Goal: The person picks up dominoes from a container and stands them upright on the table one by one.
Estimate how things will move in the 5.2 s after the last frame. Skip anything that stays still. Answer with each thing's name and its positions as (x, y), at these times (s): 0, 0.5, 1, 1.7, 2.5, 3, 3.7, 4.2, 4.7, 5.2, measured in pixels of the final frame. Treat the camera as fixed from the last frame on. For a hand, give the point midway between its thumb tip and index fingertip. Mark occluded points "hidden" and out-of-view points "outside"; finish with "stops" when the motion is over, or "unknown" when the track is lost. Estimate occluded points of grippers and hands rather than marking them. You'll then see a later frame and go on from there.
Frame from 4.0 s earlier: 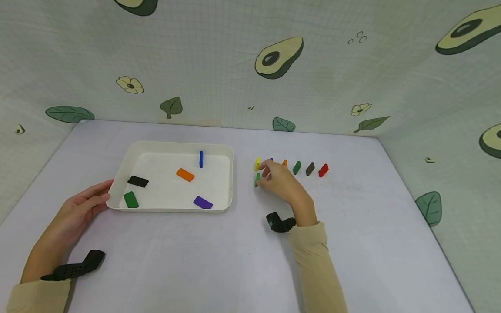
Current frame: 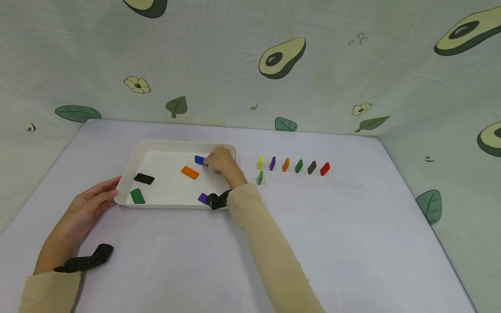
blue domino: (201, 161) (200, 164) (203, 167) (222, 170) (252, 166) (268, 162) (281, 165) (281, 172) (277, 178) (274, 179)
right hand: (207, 163) (205, 161) (207, 165) (228, 168) (259, 164) (276, 160) (288, 163) (288, 168) (283, 175) (277, 176)

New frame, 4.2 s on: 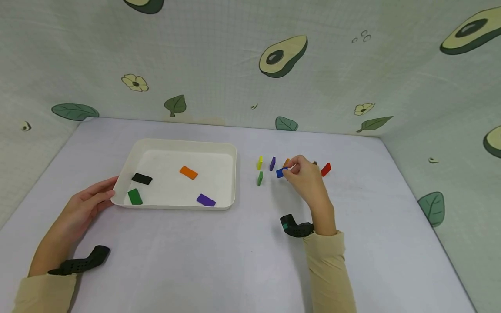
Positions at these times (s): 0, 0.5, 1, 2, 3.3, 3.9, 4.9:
blue domino: (282, 173) (277, 179) stops
right hand: (289, 169) (284, 176) (278, 177) (274, 176) (274, 177) (277, 174) (275, 166)

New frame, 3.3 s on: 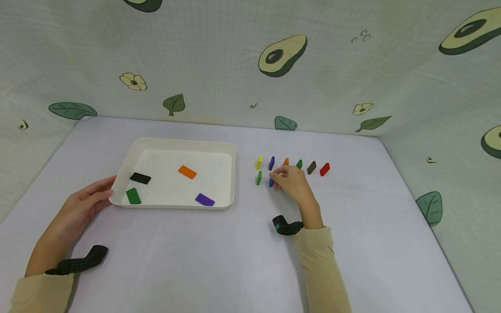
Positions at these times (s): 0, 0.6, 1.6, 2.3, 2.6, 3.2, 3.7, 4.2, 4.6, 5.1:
right hand: (273, 177) (276, 173) (274, 166) (271, 165) (270, 165) (246, 170) (217, 177) (189, 184) (166, 187) (150, 186)

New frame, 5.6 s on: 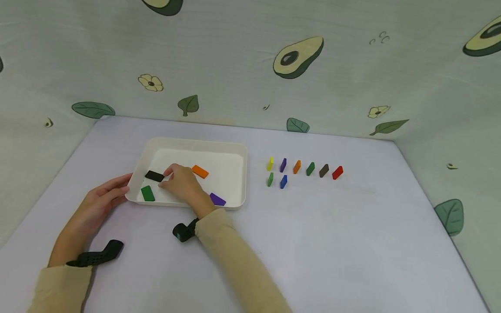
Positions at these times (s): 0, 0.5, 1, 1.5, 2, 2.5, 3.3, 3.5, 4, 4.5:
black domino: (154, 176) (154, 176) (155, 176) (157, 176) (162, 179) (172, 179) (191, 170) (199, 170) (222, 165) (245, 162)
right hand: (159, 180) (159, 181) (158, 182) (161, 181) (167, 182) (175, 180) (194, 170) (204, 169) (229, 165) (252, 162)

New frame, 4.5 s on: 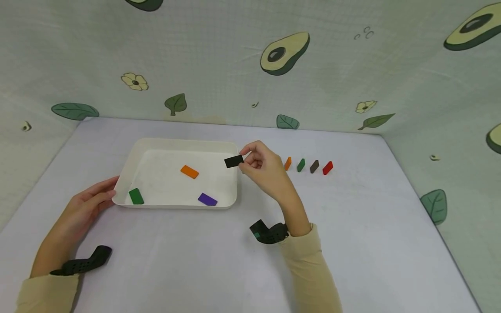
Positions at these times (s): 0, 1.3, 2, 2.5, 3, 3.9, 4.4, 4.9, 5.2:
black domino: (234, 161) (294, 158) (297, 167) (295, 174) (291, 179) stops
right hand: (241, 161) (304, 158) (305, 166) (303, 173) (299, 177) (293, 177) stops

